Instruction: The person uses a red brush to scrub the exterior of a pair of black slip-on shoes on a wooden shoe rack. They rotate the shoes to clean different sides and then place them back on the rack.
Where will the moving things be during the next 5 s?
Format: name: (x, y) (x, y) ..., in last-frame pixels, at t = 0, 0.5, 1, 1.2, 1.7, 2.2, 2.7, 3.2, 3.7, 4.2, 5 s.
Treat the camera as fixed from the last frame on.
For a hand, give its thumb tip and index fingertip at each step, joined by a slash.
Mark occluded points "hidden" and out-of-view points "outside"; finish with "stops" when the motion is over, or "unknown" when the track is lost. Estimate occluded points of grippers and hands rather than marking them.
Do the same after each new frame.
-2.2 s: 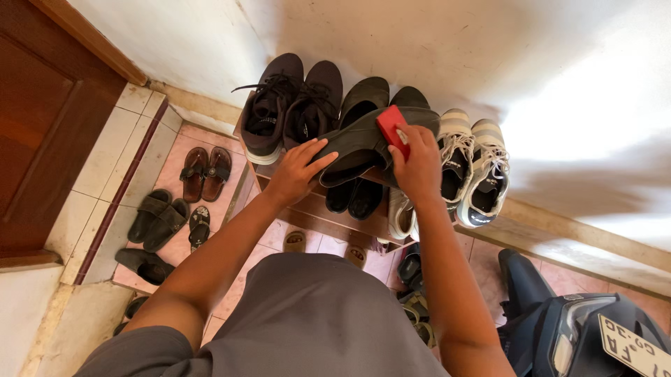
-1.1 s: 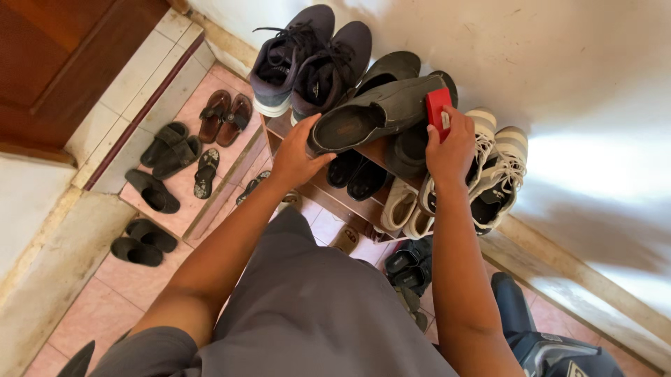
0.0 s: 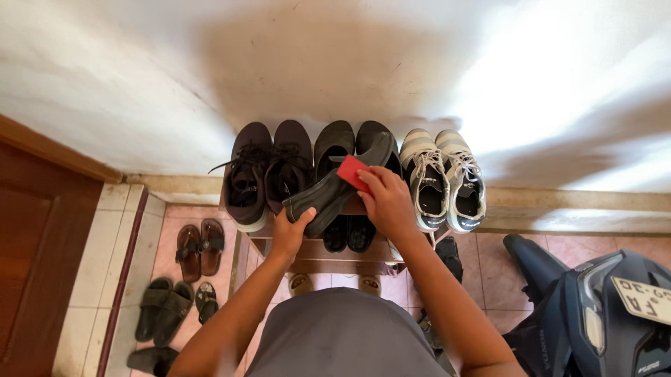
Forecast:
black slip-on shoe: (335, 188) (343, 192) (338, 185) (343, 168) (348, 162) (352, 170) (356, 179) (358, 180) (369, 187) (371, 188) (366, 191)
red brush: (355, 173) (401, 151) (393, 165) (378, 152) (399, 144) (397, 154) (414, 149) (399, 150) (419, 158) (428, 155) (388, 155)
left hand: (311, 210)/(308, 202) (315, 221)/(307, 205) (309, 205)/(301, 194) (321, 193)/(304, 176) (329, 186)/(302, 167) (328, 209)/(304, 184) (334, 222)/(311, 194) (337, 225)/(319, 196) (337, 227)/(336, 204) (334, 227)/(337, 208) (335, 225)/(340, 211)
right hand: (362, 194)/(362, 173) (400, 167)/(405, 147) (395, 182)/(398, 161) (381, 170)/(384, 150) (395, 161)/(404, 139) (396, 170)/(403, 147) (410, 162)/(420, 142) (400, 166)/(406, 146) (417, 173)/(427, 153) (427, 169)/(436, 149) (396, 173)/(400, 154)

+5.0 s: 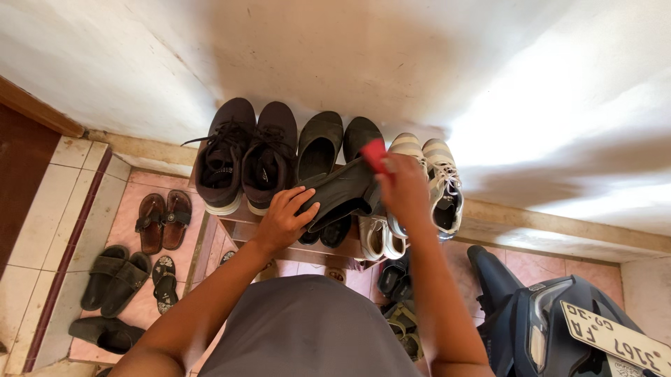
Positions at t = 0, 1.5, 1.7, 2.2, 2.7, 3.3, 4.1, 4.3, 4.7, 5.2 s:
black slip-on shoe: (348, 188) (352, 186) (346, 189) (342, 189) (341, 188) (344, 174) (334, 178) (340, 175) (336, 162) (330, 160)
red brush: (375, 156) (414, 163) (373, 165) (366, 167) (353, 162) (408, 157) (382, 152) (404, 150) (385, 156) (373, 149)
left hand: (311, 219)/(318, 205) (310, 217)/(314, 203) (308, 215)/(315, 201) (308, 213)/(315, 200) (308, 214)/(314, 198) (308, 212)/(301, 181) (306, 214)/(289, 178) (303, 211)/(290, 179) (299, 185)/(286, 169) (291, 179)/(287, 173)
right hand: (381, 175)/(387, 157) (410, 176)/(420, 159) (377, 183)/(382, 164) (371, 185)/(375, 164) (359, 182)/(362, 163) (401, 170)/(411, 152) (384, 166)/(388, 148) (399, 164)/(407, 149) (382, 168)/(391, 150) (374, 166)/(380, 147)

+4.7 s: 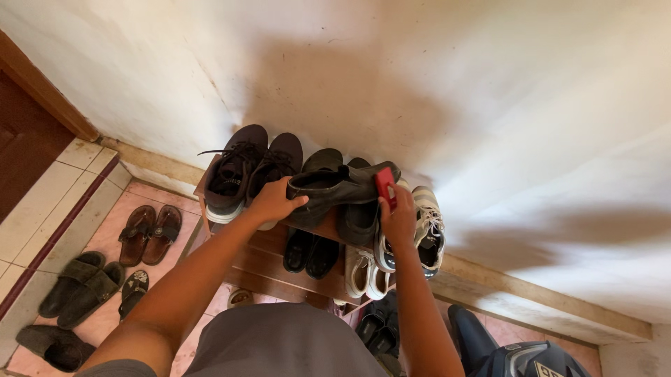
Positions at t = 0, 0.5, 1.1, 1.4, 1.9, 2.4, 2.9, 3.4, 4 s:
black slip-on shoe: (341, 186) (336, 184) (333, 173) (339, 192) (344, 185) (343, 189) (346, 182) (340, 185) (336, 180)
red brush: (386, 186) (377, 178) (378, 181) (353, 186) (376, 179) (361, 182) (400, 173) (347, 186) (347, 187)
left hand: (304, 200)/(295, 185) (299, 194)/(295, 189) (302, 184)/(293, 184) (314, 196)/(305, 184) (308, 194)/(300, 185) (311, 196)/(302, 186) (309, 197)/(300, 187) (306, 192)/(297, 184) (305, 189)/(295, 187)
right hand: (382, 197)/(392, 182) (376, 193)/(383, 177) (373, 194)/(383, 176) (354, 201)/(361, 182) (372, 193)/(383, 175) (364, 197)/(370, 178) (394, 184)/(403, 169) (348, 202)/(354, 184) (352, 205)/(355, 186)

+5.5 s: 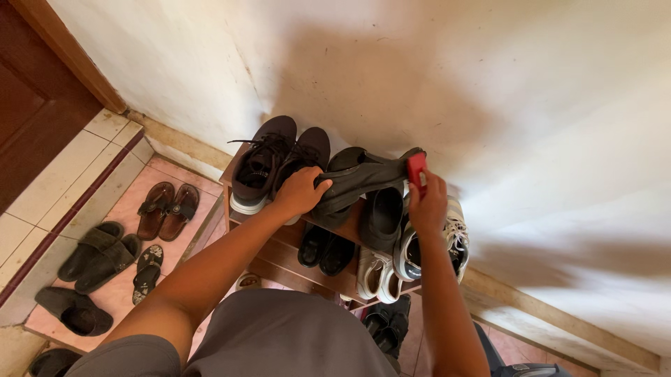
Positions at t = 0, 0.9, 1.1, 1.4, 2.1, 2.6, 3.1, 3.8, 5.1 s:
black slip-on shoe: (368, 176) (360, 177) (371, 181) (392, 176) (360, 168) (363, 181) (369, 184) (364, 183) (373, 183)
red brush: (417, 172) (377, 183) (419, 179) (424, 180) (373, 193) (383, 177) (382, 174) (386, 177) (411, 166)
left hand: (329, 182)/(320, 180) (325, 181)/(319, 176) (341, 185)/(342, 168) (376, 185)/(372, 180) (359, 160)/(356, 162) (350, 185)/(350, 181) (341, 205)/(344, 196) (340, 187)/(343, 179) (346, 195)/(349, 187)
right hand: (412, 185)/(424, 170) (376, 198)/(384, 181) (412, 190)/(423, 176) (418, 189)/(429, 178) (374, 213)/(382, 192) (381, 193)/(389, 174) (382, 194)/(390, 174) (385, 193)/(393, 176) (406, 177)/(415, 162)

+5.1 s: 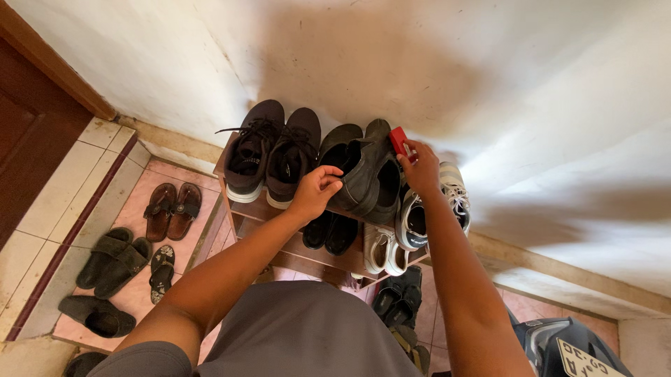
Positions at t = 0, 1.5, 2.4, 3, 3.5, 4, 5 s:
black slip-on shoe: (365, 168) (378, 162) (386, 164) (385, 169) (374, 174) (370, 173) (341, 142)
red brush: (402, 145) (410, 165) (415, 145) (401, 148) (394, 162) (394, 172) (376, 181)
left hand: (340, 184)/(341, 175) (367, 142)/(368, 136) (368, 162)/(375, 145) (367, 169)/(370, 149) (354, 212)/(354, 194) (341, 185)/(347, 174) (326, 220)/(322, 205)
right hand: (398, 157)/(405, 141) (409, 185)/(421, 164) (418, 164)/(422, 146) (408, 164)/(407, 145) (397, 177)/(401, 160) (391, 186)/(401, 169) (376, 189)/(378, 166)

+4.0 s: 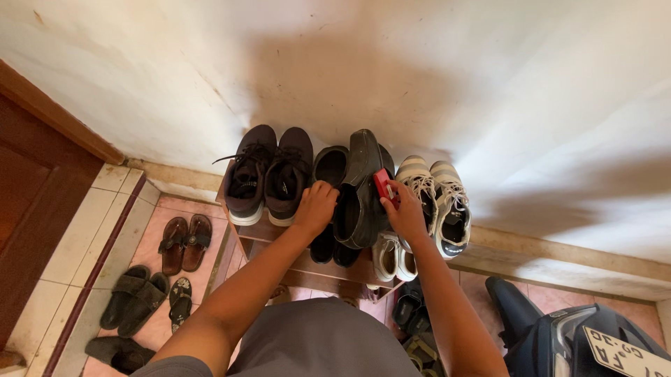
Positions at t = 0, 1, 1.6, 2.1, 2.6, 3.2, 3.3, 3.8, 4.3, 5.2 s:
black slip-on shoe: (361, 188) (321, 167) (291, 171) (311, 157) (329, 151) (350, 172) (347, 181) (334, 207) (329, 209) (315, 222)
red brush: (384, 185) (368, 196) (325, 205) (339, 225) (368, 221) (355, 127) (353, 148) (375, 173) (347, 182) (351, 175)
left hand: (333, 204)/(338, 192) (317, 246)/(311, 231) (279, 193)/(283, 177) (291, 163)/(299, 152) (309, 142)/(317, 135) (343, 163)/(345, 157) (342, 162)/(344, 161) (327, 167)/(334, 163) (329, 153)/(336, 150) (329, 168)/(338, 164)
right hand: (383, 200)/(390, 181) (368, 204)/(368, 180) (331, 221)/(327, 193) (346, 240)/(342, 214) (372, 238)/(371, 208) (364, 154)/(362, 125) (362, 171)/(361, 145) (373, 190)/(381, 158) (357, 200)/(350, 174) (356, 192)/(354, 165)

